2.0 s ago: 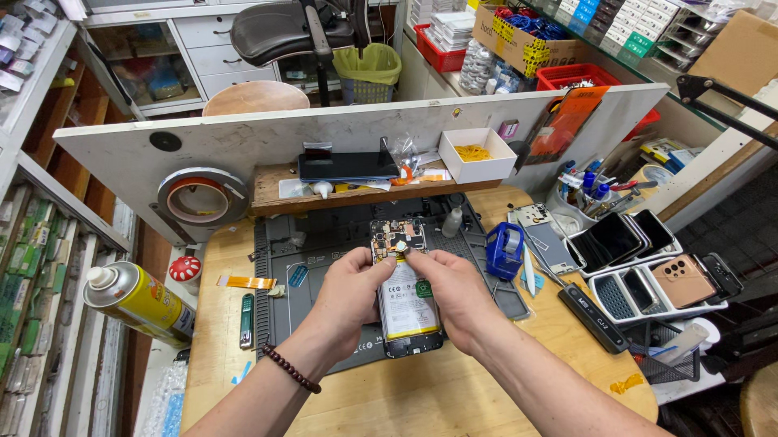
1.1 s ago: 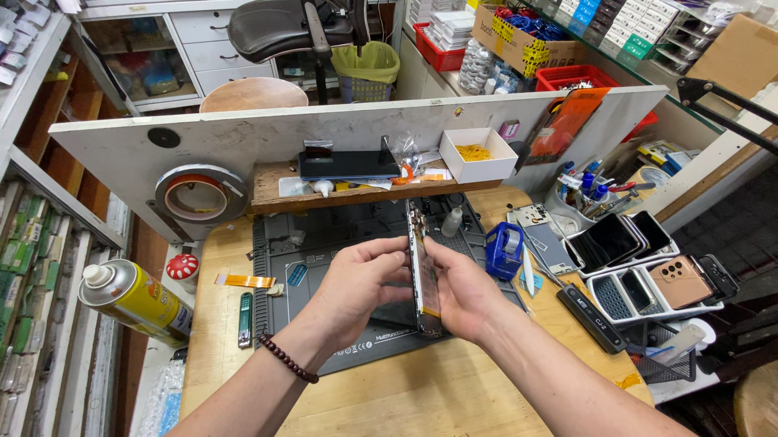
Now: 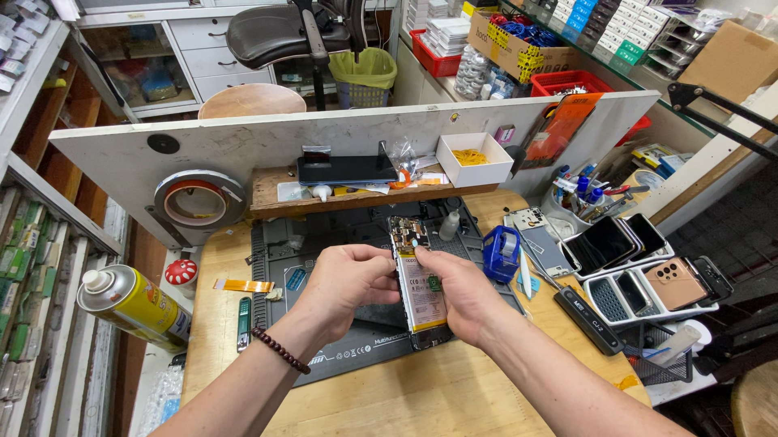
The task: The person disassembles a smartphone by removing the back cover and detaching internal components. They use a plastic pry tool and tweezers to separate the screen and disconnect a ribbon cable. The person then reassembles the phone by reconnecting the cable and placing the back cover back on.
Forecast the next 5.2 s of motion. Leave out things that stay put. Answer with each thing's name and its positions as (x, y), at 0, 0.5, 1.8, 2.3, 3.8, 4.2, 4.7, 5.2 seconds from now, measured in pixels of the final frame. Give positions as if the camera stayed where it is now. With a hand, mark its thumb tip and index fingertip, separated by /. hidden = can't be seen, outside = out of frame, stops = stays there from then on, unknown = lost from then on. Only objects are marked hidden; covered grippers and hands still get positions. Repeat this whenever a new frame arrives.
opened smartphone with exposed battery: (418, 283) (415, 284) (408, 286) (379, 278) (384, 282) stops
black rectangular pad: (383, 314) (383, 314) (383, 314) (412, 301) (405, 298) stops
small black phone speaker module: (430, 337) (431, 335) (424, 332) (364, 318) hidden hidden hidden hidden
left hand: (395, 260)/(400, 261) (390, 263)/(395, 263) (381, 269)/(388, 270) (375, 282)/(374, 254) (379, 319)/(376, 260) stops
right hand: (422, 249)/(410, 257) (418, 251)/(407, 260) (409, 259)/(401, 270) (410, 296)/(426, 268) (420, 315)/(423, 243) stops

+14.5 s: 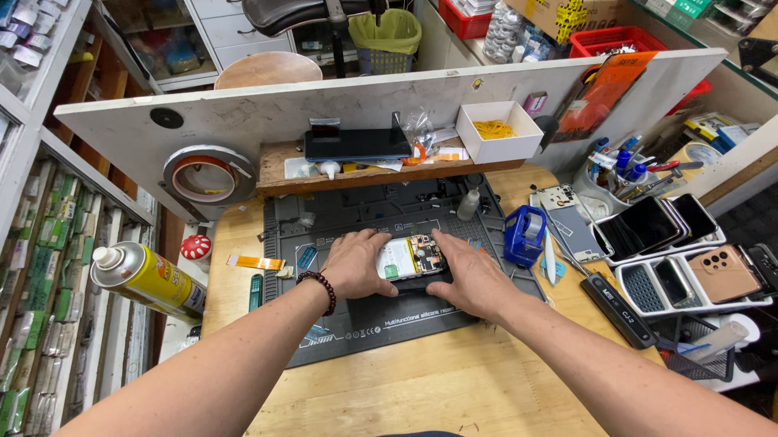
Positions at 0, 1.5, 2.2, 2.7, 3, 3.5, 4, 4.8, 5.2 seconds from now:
opened smartphone with exposed battery: (399, 259) (407, 243) (405, 240) (410, 244) (395, 248) (408, 252) (397, 253) stops
black tweezers: hidden hidden hidden hidden hidden (499, 311) (509, 288) (447, 247) (446, 249)
small black phone speaker module: hidden hidden (394, 297) (398, 298) (372, 298) hidden hidden hidden hidden
left hand: (394, 296)/(385, 233) (413, 270)/(380, 230) (384, 248)/(397, 242) (388, 250)/(402, 244) (403, 251)/(390, 241) (410, 285)/(397, 236) (414, 291)/(382, 234) (401, 285)/(377, 234) (402, 285)/(378, 236)
right hand: (429, 291)/(438, 227) (427, 244)/(420, 247) (440, 214)/(426, 213) (447, 216)/(433, 212) (437, 235)/(429, 232) (510, 296)/(495, 293) (524, 299)/(529, 290) (446, 255)/(442, 242) (445, 257)/(441, 247)

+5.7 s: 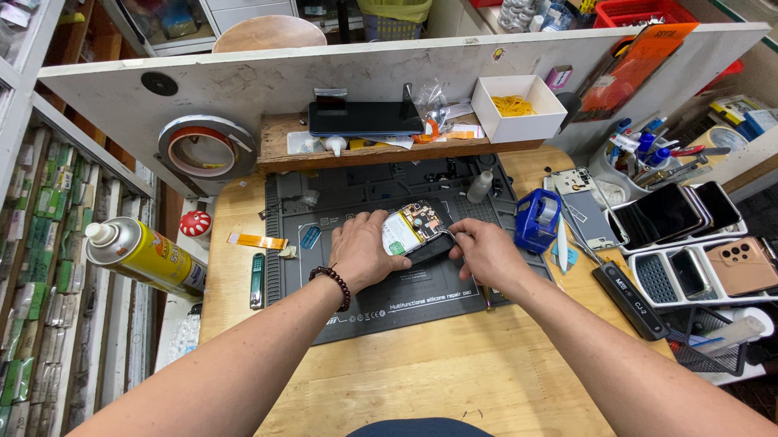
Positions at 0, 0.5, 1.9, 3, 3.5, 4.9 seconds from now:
opened smartphone with exposed battery: (400, 233) (401, 233) (394, 244) (413, 236) (392, 230) (376, 227)
black tweezers: (456, 235) (457, 235) (472, 234) (466, 230) (450, 247) (475, 245)
small black phone speaker module: hidden hidden (360, 280) (382, 277) (397, 263) (420, 244)
left hand: (410, 269)/(387, 217) (409, 269)/(386, 217) (402, 230)/(392, 225) (410, 218)/(416, 222) (378, 214)/(390, 217) (368, 228)/(375, 230)
right hand: (458, 236)/(448, 231) (457, 234)/(449, 234) (458, 241)/(458, 246) (447, 232)/(445, 235) (434, 250)/(428, 253) (455, 252)/(467, 244)

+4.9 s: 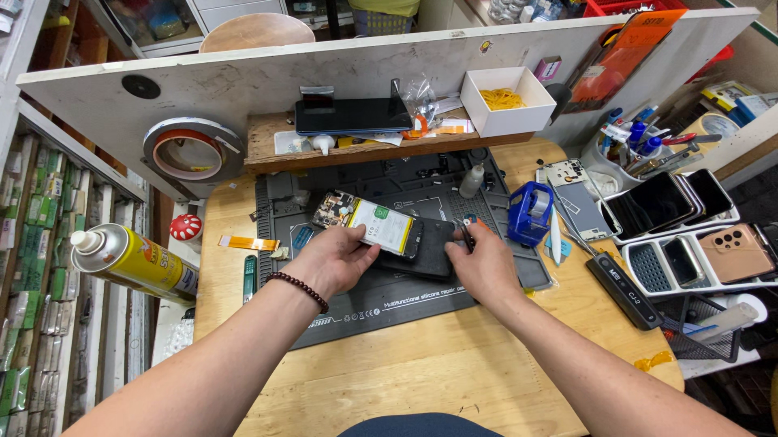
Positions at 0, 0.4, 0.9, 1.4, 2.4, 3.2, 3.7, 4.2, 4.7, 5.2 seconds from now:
opened smartphone with exposed battery: (368, 223) (377, 230) (377, 235) (379, 235) (386, 243) stops
black rectangular pad: (419, 249) (419, 269) stops
black tweezers: (468, 239) (432, 228) (430, 231) (438, 223) (454, 205) (453, 208) (435, 216) (415, 216) stops
small black phone speaker module: (413, 239) (416, 248) (419, 247) (419, 245) (405, 213) (406, 209) (405, 210) (399, 216) stops
left hand: (360, 225)/(367, 226) (360, 232)/(364, 249) (410, 278)/(402, 229) (412, 278)/(402, 225) (393, 218)/(392, 204) (390, 215)/(390, 206) (397, 219)/(397, 213) (395, 222)/(396, 218) stops
right hand: (448, 246)/(460, 238) (416, 247)/(423, 236) (417, 250)/(427, 230) (424, 236)/(424, 227) (431, 218)/(431, 207) (433, 215)/(430, 214) (421, 222)/(417, 197) (419, 222)/(412, 211) stops

